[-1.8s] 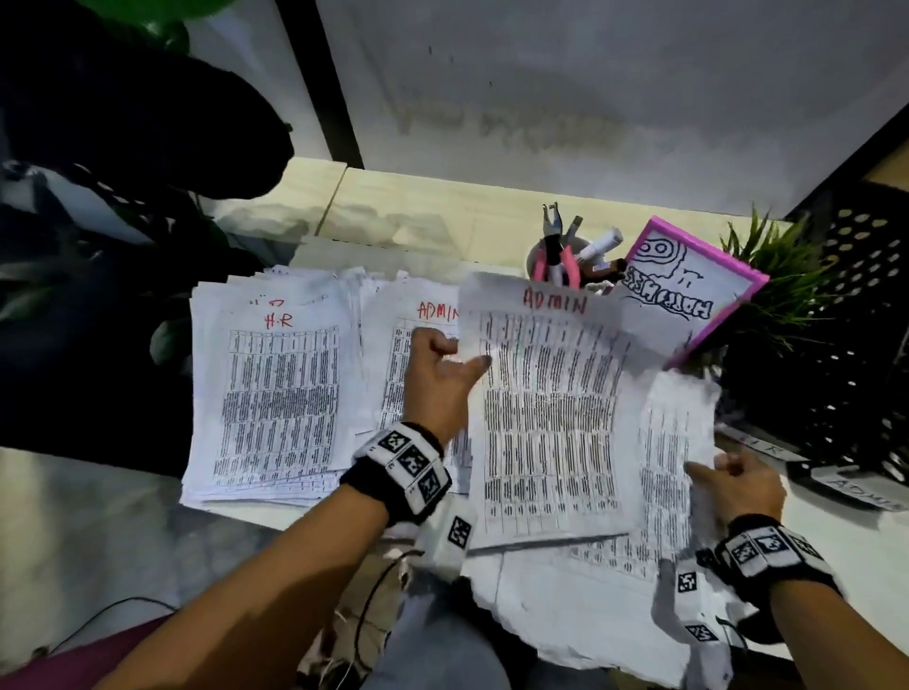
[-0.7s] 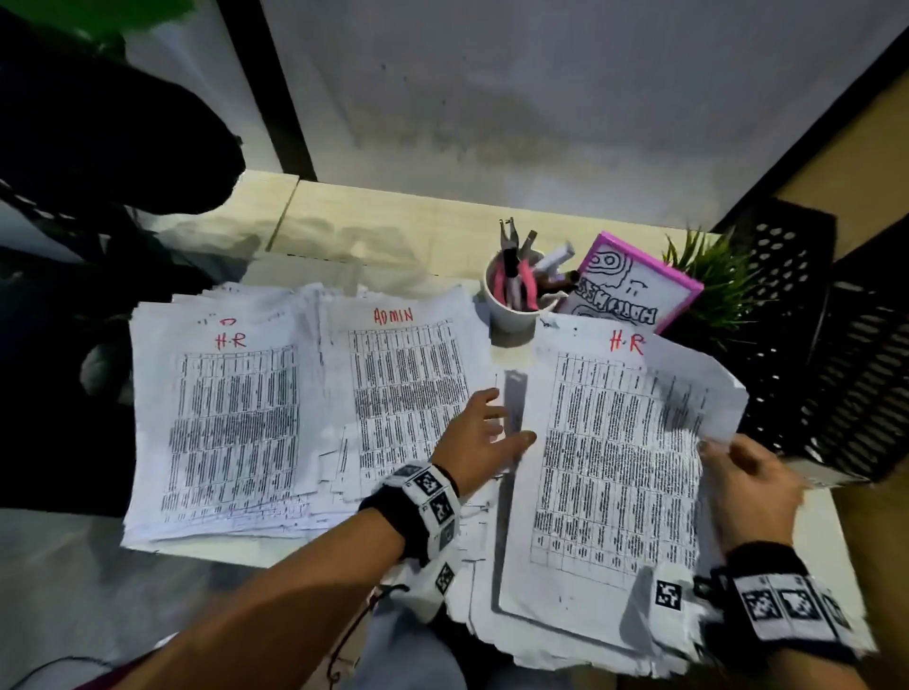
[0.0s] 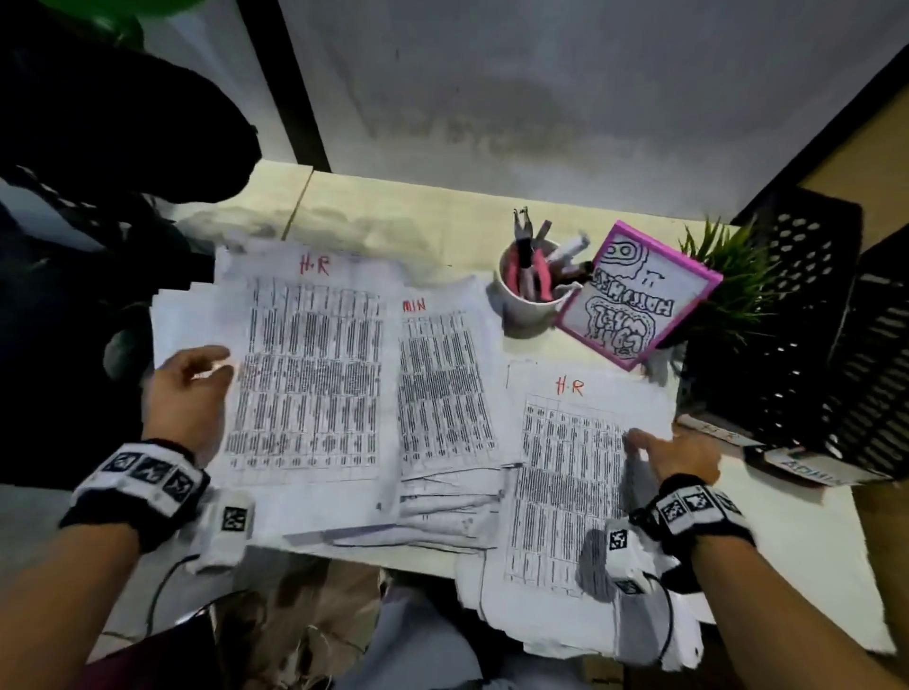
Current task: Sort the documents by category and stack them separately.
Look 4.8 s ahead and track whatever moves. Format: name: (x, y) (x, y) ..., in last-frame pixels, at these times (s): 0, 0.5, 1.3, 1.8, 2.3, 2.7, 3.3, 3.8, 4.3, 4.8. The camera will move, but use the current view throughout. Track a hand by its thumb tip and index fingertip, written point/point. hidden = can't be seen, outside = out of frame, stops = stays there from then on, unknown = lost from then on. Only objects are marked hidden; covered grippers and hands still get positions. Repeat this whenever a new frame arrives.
printed sheet marked H.R in red: (305, 387) (253, 405) (268, 411) (268, 411) (268, 411) hidden hidden hidden hidden hidden
printed sheet marked H.R in red: (568, 498) (578, 500) (598, 497) (589, 523) (396, 397) (244, 405) (253, 408) stops
few printed sheets marked ADMIN: hidden hidden (617, 404) (617, 404) (617, 404) (617, 404) (606, 496) (623, 495) (595, 522) (612, 504)
left hand: (229, 365)/(234, 352) (189, 399)/(185, 377) (536, 427)/(525, 373) (528, 448)/(529, 439) (302, 324)/(259, 325) (158, 366)/(161, 333) (438, 397)/(448, 364) (544, 443)/(537, 418) (514, 458)/(531, 447) (532, 448)/(537, 443)
right hand: (630, 423)/(671, 444) (648, 446)/(656, 449) (698, 465)/(699, 452) (647, 454)/(672, 454) (640, 469)/(665, 467) (640, 470)/(673, 472) (675, 455)/(680, 438) (693, 495)/(680, 473) (639, 461)/(669, 465) (681, 458)/(680, 440)

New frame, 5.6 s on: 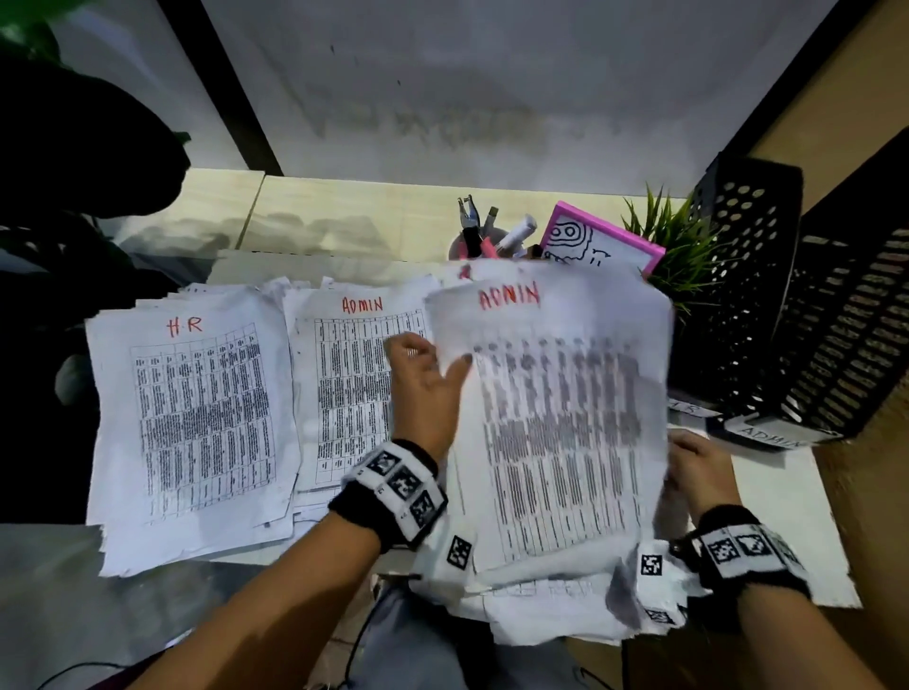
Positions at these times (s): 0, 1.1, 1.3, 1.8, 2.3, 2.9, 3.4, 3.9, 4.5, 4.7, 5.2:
few printed sheets marked ADMIN: (554, 434) (378, 391) stops
few printed sheets marked H.R. in blue: hidden (563, 475) (555, 486) (552, 520) (559, 491) (561, 507) (269, 328) (218, 414) stops
few printed sheets marked ADMIN: hidden hidden hidden hidden hidden (560, 460) (560, 460) (560, 460) (563, 465) (561, 469) (547, 526)
left hand: (462, 358)/(426, 343) (472, 420)/(461, 366) (484, 440)/(498, 417) (481, 465)/(493, 463) (486, 454)/(483, 441) (489, 440)/(493, 418) (182, 302)/(138, 303) (159, 398)/(171, 388) (447, 394)/(448, 370) (501, 427)/(449, 364) (472, 464)/(484, 453)
right hand: (657, 444)/(648, 439) (641, 454)/(641, 441) (636, 476)/(632, 467) (608, 457)/(632, 453) (645, 431)/(648, 408) (655, 470)/(643, 461) (608, 430)/(639, 428) (600, 438)/(644, 431) (640, 432)/(640, 416) (647, 461)/(638, 450) (598, 438)/(624, 429)

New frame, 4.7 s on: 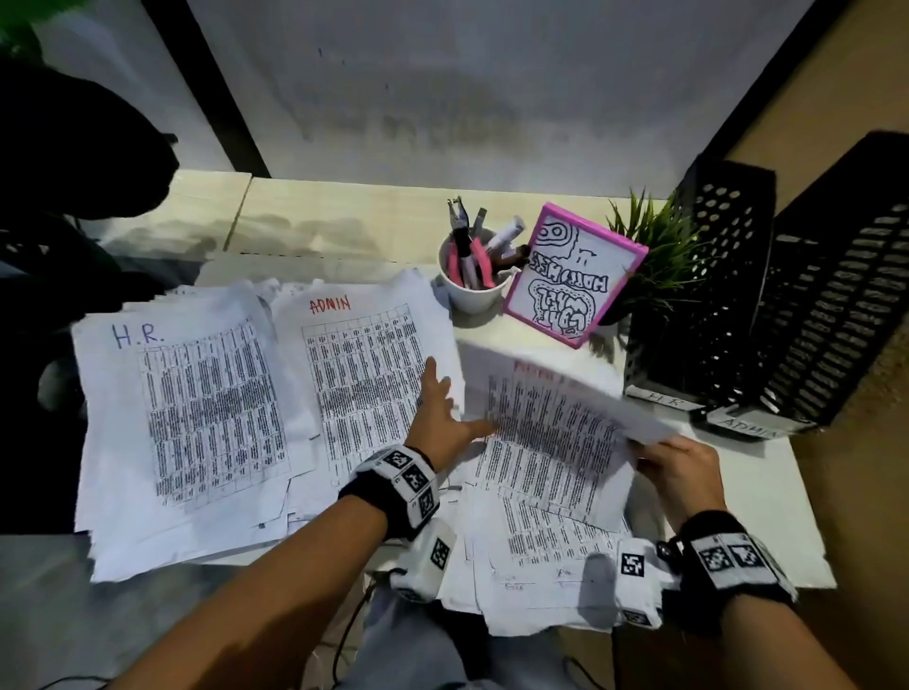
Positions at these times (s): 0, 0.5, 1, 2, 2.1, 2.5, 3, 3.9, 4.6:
few printed sheets marked ADMIN: (551, 462) (538, 518) (549, 484) (441, 359) (395, 372) (378, 400) stops
signed printed sheets marked H.R. in blue: hidden hidden hidden (552, 485) (552, 485) (543, 474) (580, 422) (575, 420) (572, 471)
left hand: (492, 423)/(440, 362) (464, 460)/(476, 449) (464, 437)/(476, 410) (368, 338)/(343, 324) (323, 343)/(323, 334) (325, 402)/(313, 354) (379, 363)/(378, 332) (494, 375)/(482, 369) (506, 409)/(495, 383)
right hand: (633, 453)/(625, 442) (586, 433)/(611, 423) (619, 413)/(620, 398) (592, 439)/(642, 445) (570, 449)/(636, 451) (575, 454)/(610, 438) (602, 416)/(625, 389) (623, 390)/(639, 377) (653, 447)/(647, 433)

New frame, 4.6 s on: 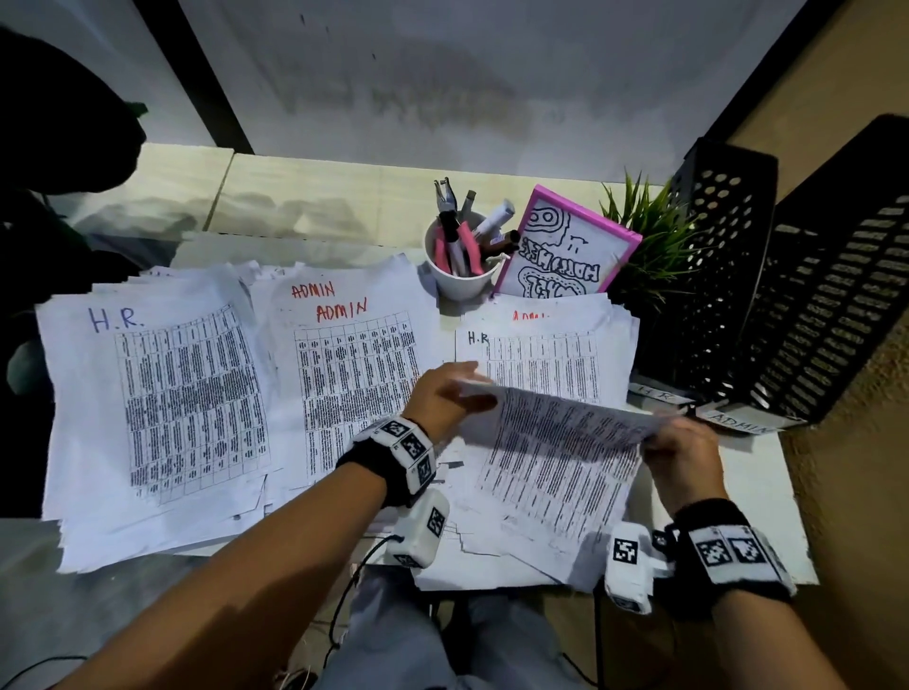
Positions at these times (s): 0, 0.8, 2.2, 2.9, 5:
signed printed sheets marked H.R. in blue: (554, 469) (542, 478) (173, 380) stops
few printed sheets marked ADMIN: hidden hidden (540, 417) (542, 422) (404, 314)
left hand: (491, 402)/(481, 374) (484, 423)/(481, 415) (94, 366)/(94, 361) (398, 392)/(383, 344) (331, 299)/(297, 311)
right hand: (640, 442)/(635, 428) (626, 418)/(626, 423) (593, 435)/(605, 446) (626, 434)/(618, 425) (586, 416)/(602, 424)

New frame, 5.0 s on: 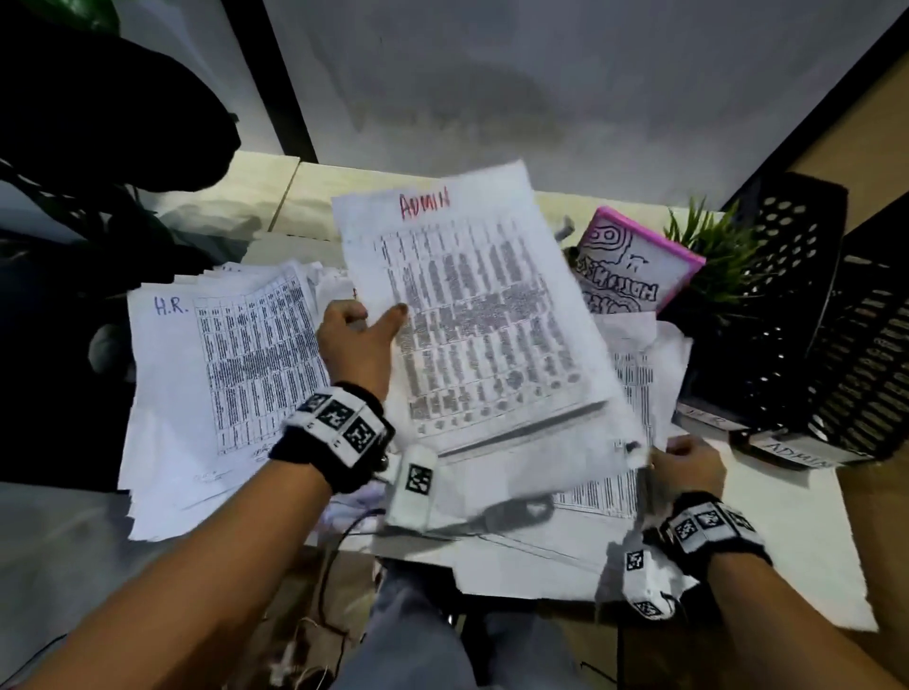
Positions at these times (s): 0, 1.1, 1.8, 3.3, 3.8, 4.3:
few printed sheets marked ADMIN: (469, 320) (410, 366) stops
few printed sheets marked H-R in red: hidden (600, 429) (559, 451) (237, 395) stops
few printed sheets marked ADMIN: hidden hidden hidden (586, 432) (602, 483) (525, 456)
left hand: (401, 301)/(370, 310) (553, 403)/(516, 377) (483, 417)/(483, 396) (340, 357)/(341, 319) (534, 437)/(538, 418) (431, 405)/(443, 401)
right hand: (633, 435)/(648, 444) (692, 459)/(706, 440) (683, 441)/(693, 432) (658, 436)/(665, 429) (690, 481)/(684, 467) (644, 445)/(667, 440)

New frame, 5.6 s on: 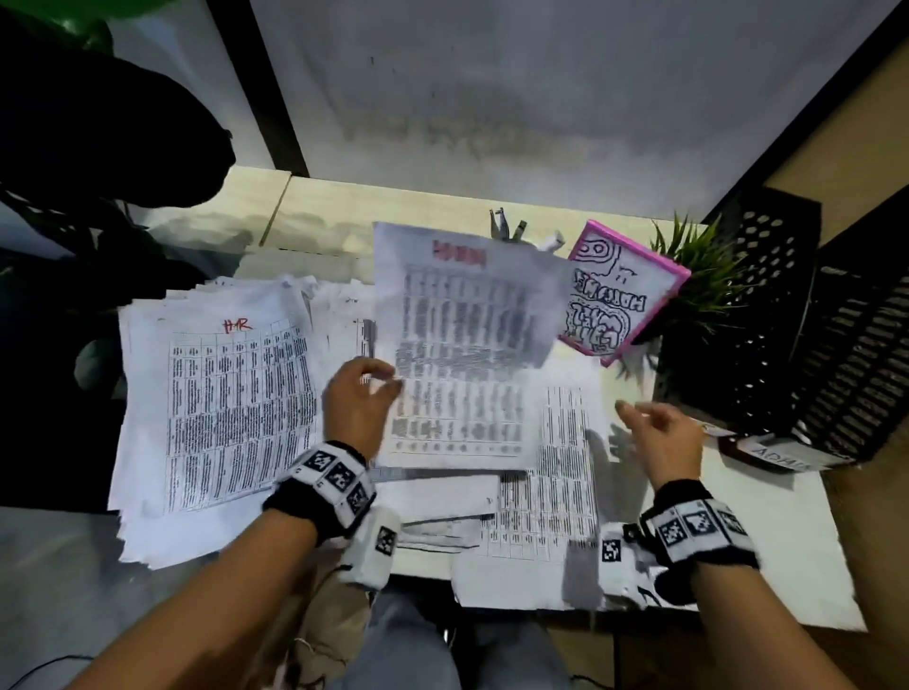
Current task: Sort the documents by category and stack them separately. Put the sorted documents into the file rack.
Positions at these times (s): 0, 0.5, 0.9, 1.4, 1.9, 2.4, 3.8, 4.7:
few printed sheets marked ADMIN: (462, 353) (400, 393) (363, 489) (363, 489) (363, 489) (363, 489) hidden hidden
few printed sheets marked H.R in red: (547, 491) (539, 463) (627, 411) (513, 327) (483, 302) (326, 307) (233, 401) (253, 403)
thick stack of ADMIN documents: hidden hidden (412, 499) (412, 499) (412, 499) (412, 499) (422, 406) (568, 274)
left hand: (401, 380)/(394, 373) (342, 418)/(328, 389) (408, 394)/(390, 364) (438, 328)/(434, 324) (322, 278)/(319, 280) (267, 321)/(246, 310) (194, 421)/(167, 406) (487, 313)/(470, 285)
right hand: (615, 399)/(627, 407) (581, 465)/(594, 466) (693, 423)/(693, 408) (578, 339)/(578, 348) (609, 334)/(603, 340) (427, 300)/(432, 320) (451, 406)/(456, 392) (620, 361)/(640, 329)

